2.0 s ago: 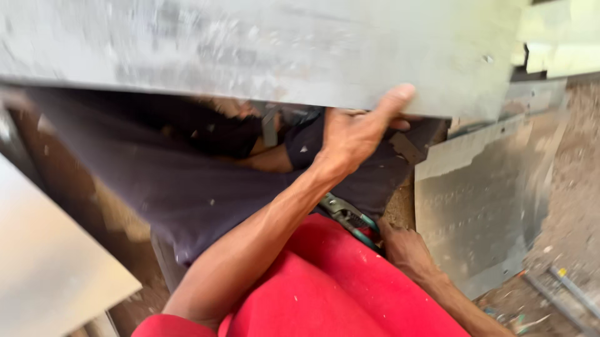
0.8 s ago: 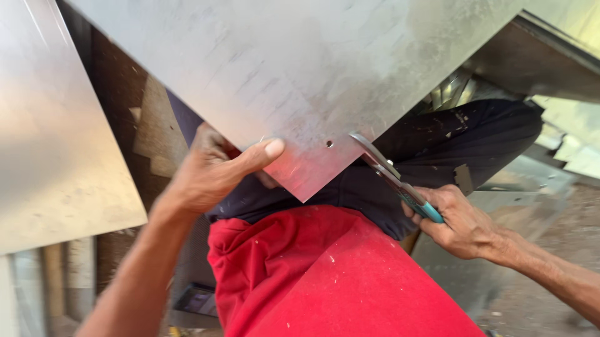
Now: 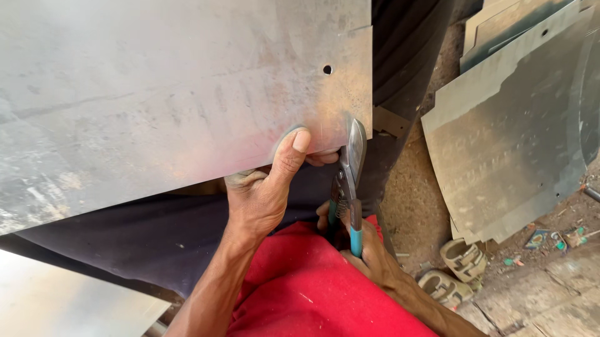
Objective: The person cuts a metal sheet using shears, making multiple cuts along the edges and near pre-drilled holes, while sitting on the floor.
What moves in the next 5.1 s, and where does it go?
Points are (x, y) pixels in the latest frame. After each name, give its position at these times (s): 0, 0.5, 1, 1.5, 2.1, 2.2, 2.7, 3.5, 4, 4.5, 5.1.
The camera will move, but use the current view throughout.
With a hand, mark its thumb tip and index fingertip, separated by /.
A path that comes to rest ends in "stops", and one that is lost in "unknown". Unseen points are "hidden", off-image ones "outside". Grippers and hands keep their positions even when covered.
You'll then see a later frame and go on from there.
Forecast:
large metal sheet: (178, 89) (168, 91) (146, 98) (135, 81) (165, 4) (182, 8) (189, 20) (55, 131) (60, 150) (48, 151) (62, 113)
teal-handled metal shears: (349, 187) (340, 179) (338, 171) (395, 163) (348, 160) (350, 162) (353, 158) (330, 180) (271, 179) (275, 167) (319, 170)
small metal offcut: hidden hidden hidden hidden hidden hidden hidden hidden (156, 216) (161, 230) hidden
left hand: (310, 132)/(322, 130) (296, 157)/(298, 154) (295, 167)/(301, 164) (285, 184)/(278, 168) (353, 103)/(346, 92) (360, 103)/(352, 94) (364, 105)/(356, 96) (171, 210)/(153, 194) (161, 223)/(134, 191) (157, 233)/(152, 212) (222, 147)/(234, 138)
right hand: (329, 250)/(323, 214) (329, 242)/(320, 224) (325, 227)/(309, 213) (382, 217)/(376, 210) (313, 228)/(300, 203) (315, 233)/(305, 213) (322, 226)/(316, 219) (379, 219)/(348, 198) (318, 216)/(302, 196) (323, 189)/(325, 182) (327, 240)/(308, 216)

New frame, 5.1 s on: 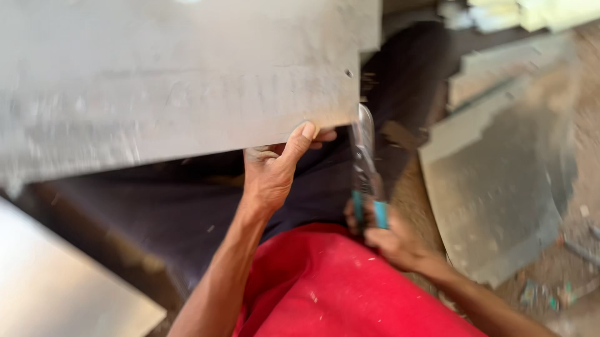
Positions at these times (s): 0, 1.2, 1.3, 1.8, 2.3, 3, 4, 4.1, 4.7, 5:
large metal sheet: (187, 75) (200, 78) (192, 85) (210, 80) (213, 67) (188, 70) (133, 146) (126, 155) (138, 173) (135, 158)
teal-handled metal shears: (366, 170) (357, 168) (347, 162) (373, 156) (351, 154) (402, 167) (316, 182) (312, 194) (307, 175) (331, 174)
left hand: (311, 125)/(318, 121) (261, 126)/(274, 121) (259, 125)/(270, 121) (286, 121)/(290, 112) (347, 99)/(341, 90) (373, 89)/(363, 75) (225, 153)/(215, 140) (195, 202)/(187, 183) (194, 210)/(196, 198) (249, 173)/(250, 166)
right hand: (370, 236)/(349, 214) (389, 220)/(365, 199) (383, 210)/(361, 190) (404, 206)/(389, 193) (330, 215)/(323, 208) (384, 223)/(376, 215) (366, 219)/(342, 203) (360, 227)/(332, 207) (358, 196)/(354, 187) (368, 225)/(351, 207)

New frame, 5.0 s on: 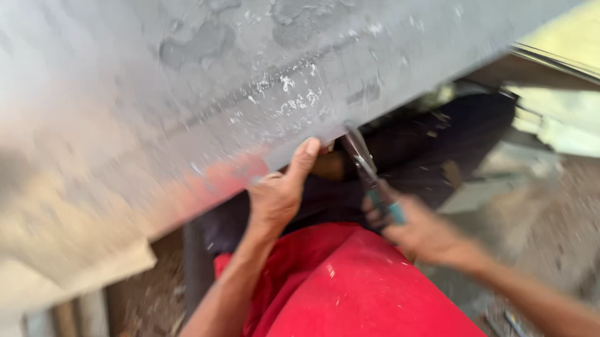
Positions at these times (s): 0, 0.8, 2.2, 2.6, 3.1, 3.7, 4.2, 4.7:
large metal sheet: (206, 89) (213, 98) (302, 50) (304, 46) (308, 46) (294, 52) (364, 27) (453, 42)
teal-handled metal shears: (368, 175) (393, 159) (379, 227) (379, 227) (379, 227) (379, 227) (375, 228) (454, 228)
small brown rectangular template: (452, 172) (452, 172) (443, 165) (432, 126) (467, 125) (394, 203) (418, 178) (418, 178)
left hand: (313, 146)/(310, 140) (361, 112)/(357, 111) (350, 163)/(342, 164) (362, 161)/(357, 173) (365, 161)/(362, 169) (359, 168)/(350, 159) (366, 118)/(362, 133) (499, 155)/(486, 151)
right hand: (385, 231)/(370, 212) (421, 204)/(420, 197) (447, 169)/(462, 160) (464, 132)/(466, 124) (492, 139)/(497, 114) (402, 226)/(401, 220) (407, 280)/(409, 246) (432, 273)/(421, 250)

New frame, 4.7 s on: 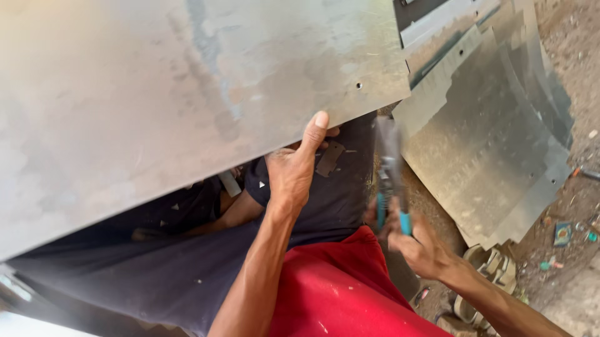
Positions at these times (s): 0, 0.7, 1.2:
large metal sheet: (178, 89) (191, 96) (105, 198)
teal-handled metal shears: (390, 178) (358, 155) (315, 224)
left hand: (323, 118)/(322, 116) (319, 113)/(317, 108) (113, 251)/(119, 254)
right hand: (394, 239)/(377, 220) (366, 213)/(359, 211) (342, 245)/(334, 228)

